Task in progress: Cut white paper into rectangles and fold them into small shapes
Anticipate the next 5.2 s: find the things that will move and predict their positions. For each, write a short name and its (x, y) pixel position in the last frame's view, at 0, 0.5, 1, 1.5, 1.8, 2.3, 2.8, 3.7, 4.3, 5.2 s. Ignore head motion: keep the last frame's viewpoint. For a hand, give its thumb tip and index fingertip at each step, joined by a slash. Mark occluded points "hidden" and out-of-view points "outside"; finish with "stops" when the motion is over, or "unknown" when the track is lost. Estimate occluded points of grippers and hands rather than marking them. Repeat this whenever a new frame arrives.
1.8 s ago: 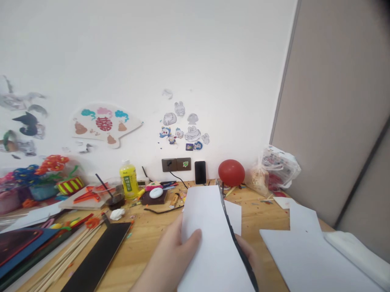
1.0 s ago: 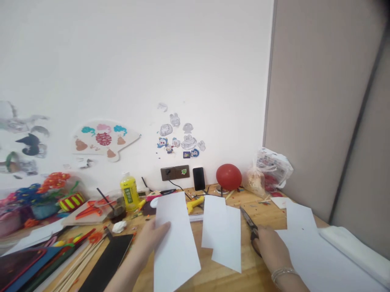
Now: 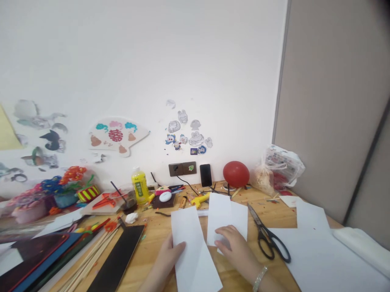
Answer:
large white paper strip: (194, 251) (194, 253) (194, 258) (190, 273) (194, 278) (206, 254) (203, 234) (202, 238) (200, 238) (201, 234)
white paper strip: (219, 219) (220, 219) (221, 219) (201, 232) (196, 240) hidden hidden hidden hidden hidden
left hand: (188, 242)/(185, 232) (184, 243)/(182, 232) (186, 243)/(184, 232) (184, 235)/(187, 233) (188, 246)/(189, 230) (195, 261)/(199, 250) (188, 241)/(187, 238) (186, 238)/(188, 240) (188, 240)/(189, 231) (190, 237)/(195, 239)
right hand: (218, 242)/(214, 235) (223, 246)/(219, 237) (222, 245)/(220, 243) (211, 257)/(205, 260) (208, 267)/(200, 255) (225, 226)/(226, 228) (221, 232)/(221, 223) (221, 232)/(218, 232) (215, 243)/(208, 230) (216, 239)/(209, 230)

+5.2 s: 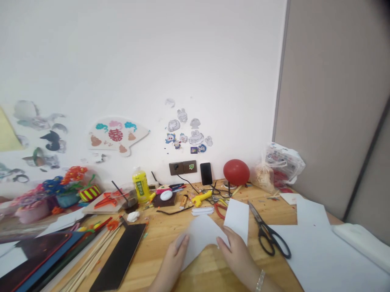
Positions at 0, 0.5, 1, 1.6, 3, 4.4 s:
large white paper strip: (202, 232) (200, 247) (206, 257) (206, 260) (211, 266) (210, 266)
left hand: (192, 235)/(196, 237) (198, 247)/(204, 241) (201, 244)/(203, 245) (200, 243)/(203, 247) (200, 243)/(206, 249) (199, 241)/(204, 251)
right hand: (217, 237)/(210, 227) (205, 256)/(204, 225) (211, 241)/(208, 232) (209, 248)/(207, 235) (212, 239)/(210, 243) (216, 234)/(226, 249)

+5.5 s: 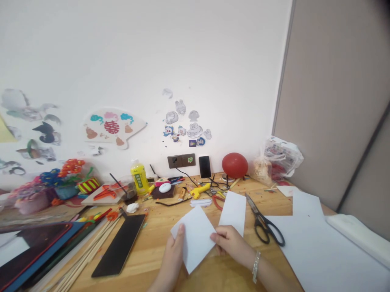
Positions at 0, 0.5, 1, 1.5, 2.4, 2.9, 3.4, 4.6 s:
large white paper strip: (195, 238) (196, 237) (199, 240) (204, 246) (211, 258) (204, 249) (195, 239) (193, 231)
left hand: (186, 224)/(190, 229) (184, 222)/(189, 227) (186, 227)/(190, 228) (192, 229)/(195, 231) (202, 238)/(205, 245) (195, 229)/(201, 233) (181, 221)/(198, 226) (177, 219)/(185, 214)
right hand: (209, 232)/(221, 247) (211, 230)/(220, 246) (215, 228)/(223, 244) (215, 229)/(223, 244) (216, 222)/(226, 235) (211, 236)/(210, 222) (208, 257)/(201, 226) (207, 255)/(200, 232)

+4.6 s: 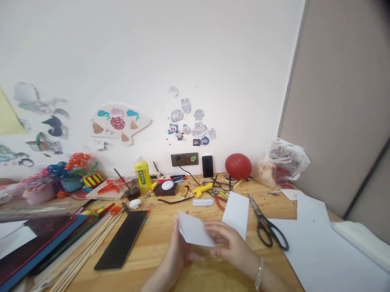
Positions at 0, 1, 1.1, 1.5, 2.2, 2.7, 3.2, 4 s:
large white paper strip: (195, 230) (196, 231) (198, 232) (206, 215) (203, 218) (206, 220) (209, 229) (204, 225)
left hand: (180, 217)/(188, 212) (191, 226)/(197, 221) (194, 233)/(195, 220) (190, 230)/(193, 220) (193, 227)/(193, 231) (193, 225)/(192, 233) (192, 227)/(191, 237) unknown
right hand: (209, 254)/(202, 231) (216, 237)/(210, 225) (215, 236)/(210, 226) (224, 217)/(222, 214) (221, 225)/(217, 226) (223, 219)/(220, 222) (230, 218)/(228, 220) (237, 210)/(234, 210)

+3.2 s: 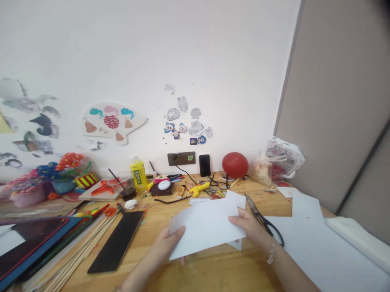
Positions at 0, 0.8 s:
right hand: (227, 217)/(225, 219) (234, 208)/(231, 208)

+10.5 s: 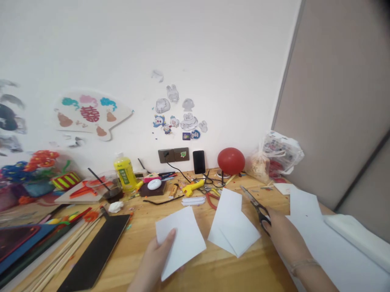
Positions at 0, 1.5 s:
black-handled scissors: (260, 211) (269, 222)
small white paper rectangle: (240, 234) (234, 241)
right hand: (268, 221)/(261, 213) (238, 221)/(231, 209)

